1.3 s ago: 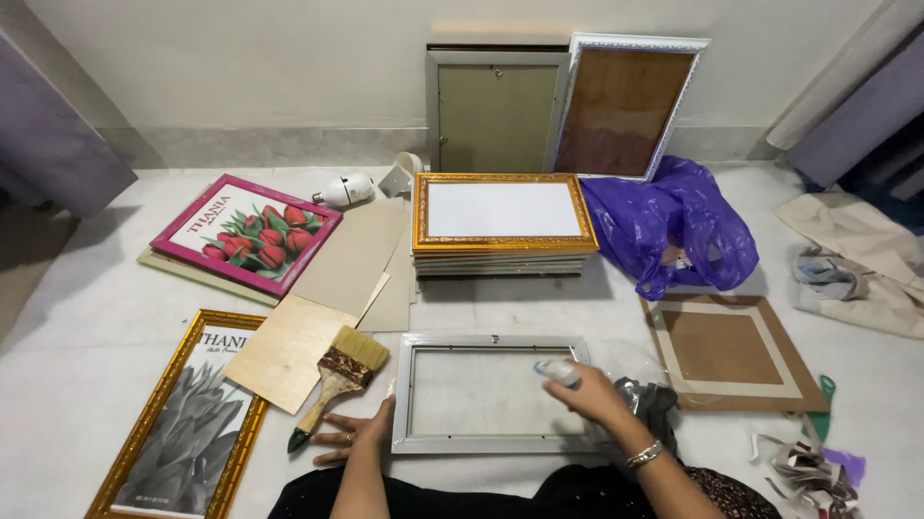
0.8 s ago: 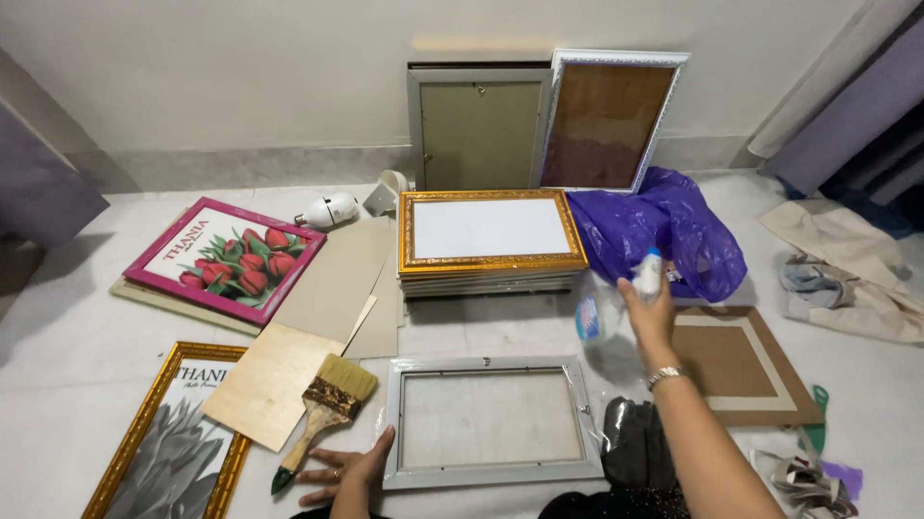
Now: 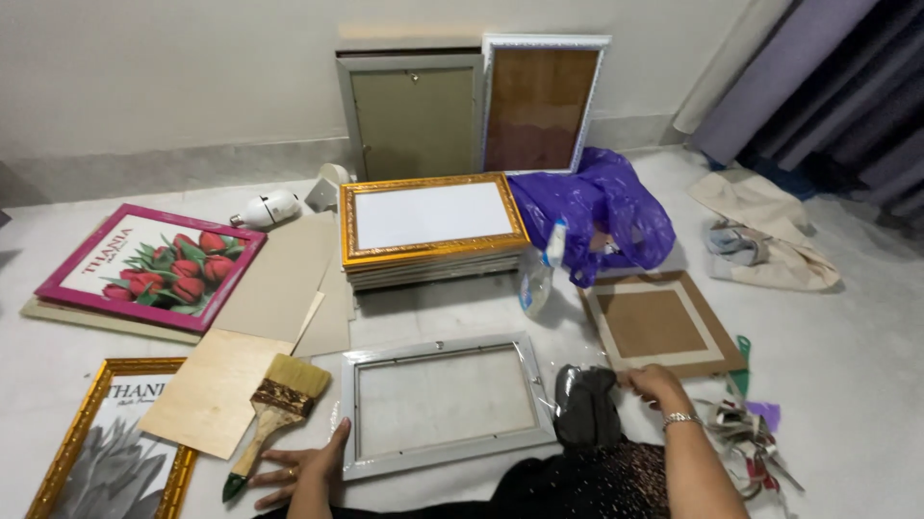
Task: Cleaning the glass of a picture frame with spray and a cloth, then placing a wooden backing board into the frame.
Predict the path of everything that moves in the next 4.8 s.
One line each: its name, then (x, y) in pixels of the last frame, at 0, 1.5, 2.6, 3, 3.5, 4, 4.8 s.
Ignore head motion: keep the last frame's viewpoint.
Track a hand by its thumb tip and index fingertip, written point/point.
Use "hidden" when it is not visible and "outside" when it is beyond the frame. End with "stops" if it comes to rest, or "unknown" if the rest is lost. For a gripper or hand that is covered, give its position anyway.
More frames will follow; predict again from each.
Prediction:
dark cleaning cloth: (586, 407) (383, 403) (409, 390) (506, 393) (428, 409) (439, 419) (501, 409)
right hand: (622, 378)/(629, 392) (378, 422)/(365, 410) (408, 397)/(391, 380) (497, 371)/(505, 364) (418, 413)/(409, 404) (433, 421)/(421, 418) (491, 416)/(485, 419)

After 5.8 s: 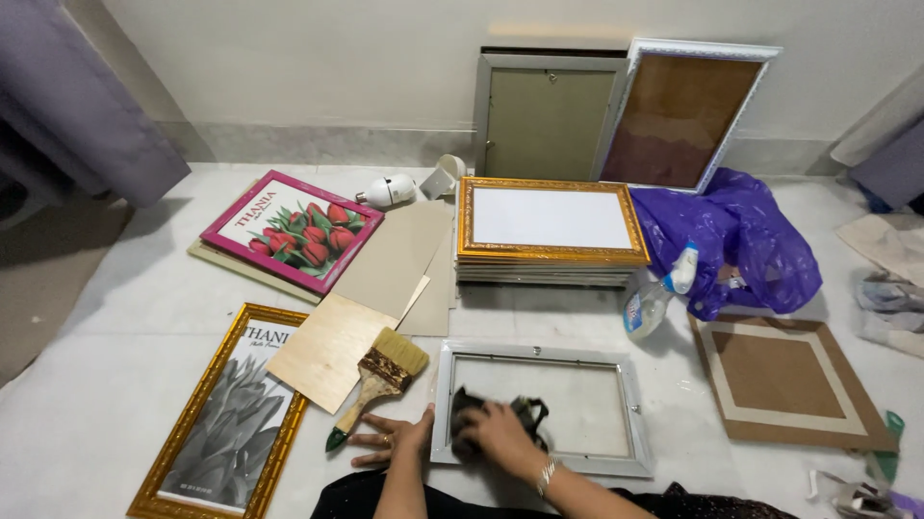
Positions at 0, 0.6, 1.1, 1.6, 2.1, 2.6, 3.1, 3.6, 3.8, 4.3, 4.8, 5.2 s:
dark cleaning cloth: (488, 424) (484, 372) (487, 401) (483, 405) (512, 383) (546, 430) (545, 426) (564, 393) (571, 407) (583, 423) (589, 417) (595, 448)
right hand: (472, 439)/(461, 439) (478, 384)/(462, 371) (477, 412)/(460, 399) (476, 415)/(456, 400) (510, 378)/(491, 363) (542, 424)/(523, 404) (545, 413)/(543, 395) (569, 369)/(566, 365) (575, 381)/(574, 383) (591, 401)/(591, 407) (589, 406)/(594, 391) (589, 446)/(598, 415)

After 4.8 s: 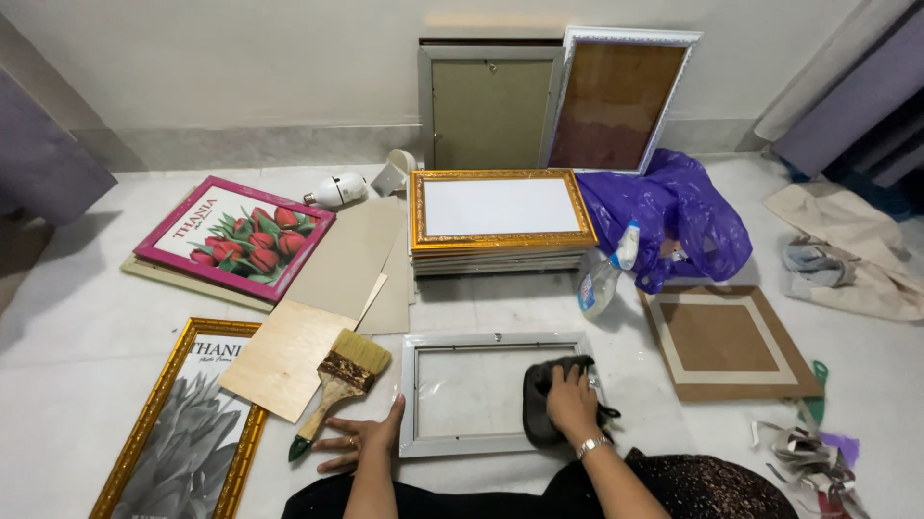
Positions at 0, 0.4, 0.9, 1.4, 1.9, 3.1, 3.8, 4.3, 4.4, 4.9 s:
dark cleaning cloth: (557, 399) (564, 429) (560, 388) (556, 441) (557, 398) (548, 390) (459, 389) (554, 381) (526, 388) (446, 373)
right hand: (557, 389)/(561, 374) (559, 427)/(565, 397) (550, 377)/(557, 358) (570, 429)/(582, 418) (561, 375)/(563, 367) (539, 379)/(540, 361) (456, 374)/(449, 356) (552, 369)/(559, 351) (521, 377)/(528, 360) (440, 370)/(429, 351)

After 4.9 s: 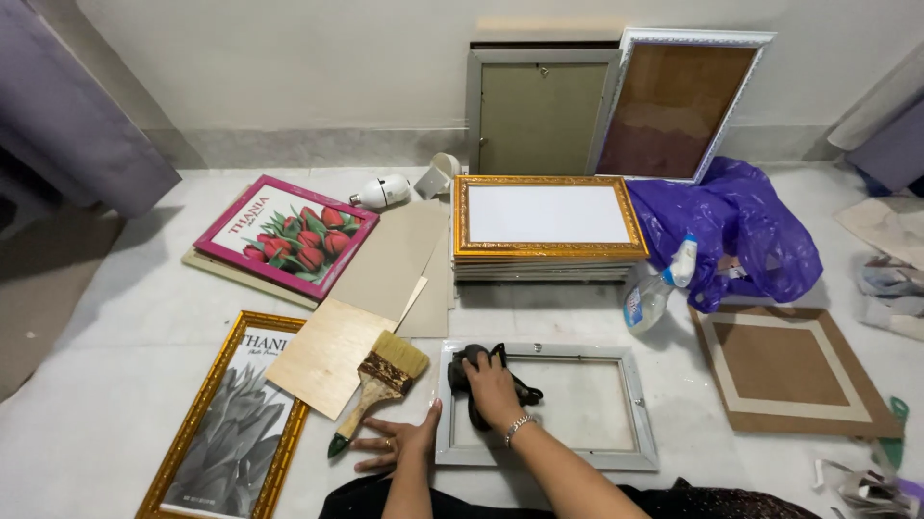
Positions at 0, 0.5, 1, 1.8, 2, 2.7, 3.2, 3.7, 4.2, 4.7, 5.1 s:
dark cleaning cloth: (484, 382) (494, 427) (603, 418) (525, 412) (613, 415) (489, 409) (643, 424) (500, 410) (611, 409) (490, 399) (489, 404)
right hand: (478, 379)/(467, 358) (489, 441)/(465, 434) (604, 415)/(596, 392) (514, 433)/(503, 430) (606, 432)/(591, 431) (479, 426)/(468, 429) (634, 440)/(627, 444) (501, 428)/(474, 415) (599, 408)/(593, 379) (475, 407)/(464, 379) (481, 402)/(465, 375)

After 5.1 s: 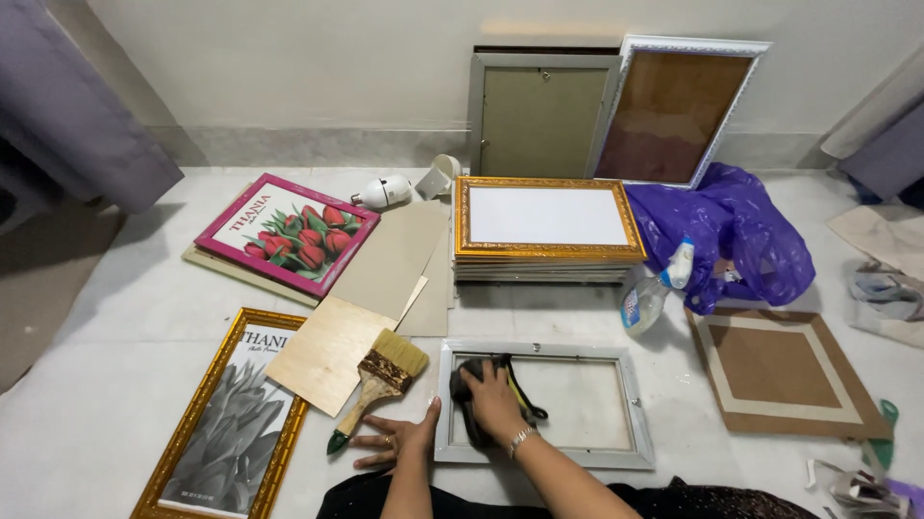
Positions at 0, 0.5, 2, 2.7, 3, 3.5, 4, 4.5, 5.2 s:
dark cleaning cloth: (488, 398) (492, 410) (487, 387) (534, 401) (520, 400) (564, 392) (495, 388) (593, 393) (573, 418)
right hand: (480, 396)/(464, 369) (484, 397)/(482, 371) (478, 394)/(462, 370) (521, 391)/(522, 360) (509, 396)/(499, 364) (563, 377)/(573, 364) (489, 380)/(475, 354) (593, 378)/(600, 371) (561, 399)/(553, 386)

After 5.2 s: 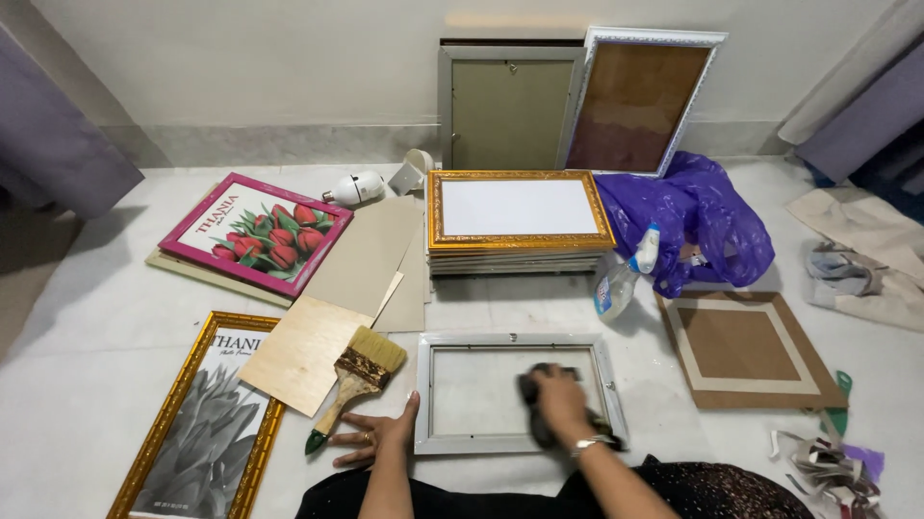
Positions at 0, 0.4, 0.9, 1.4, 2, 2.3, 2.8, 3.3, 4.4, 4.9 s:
dark cleaning cloth: (554, 407) (532, 400) (544, 399) (525, 403) (561, 402) (598, 404) (467, 398) (558, 401) (576, 380) (556, 418)
right hand: (542, 388)/(534, 376) (516, 390)/(509, 377) (519, 397)/(514, 393) (506, 404)/(499, 405) (545, 417)/(532, 413) (584, 417)/(570, 414) (450, 420)/(448, 424) (551, 421)/(544, 430) (570, 362)/(568, 354) (548, 413)/(530, 399)

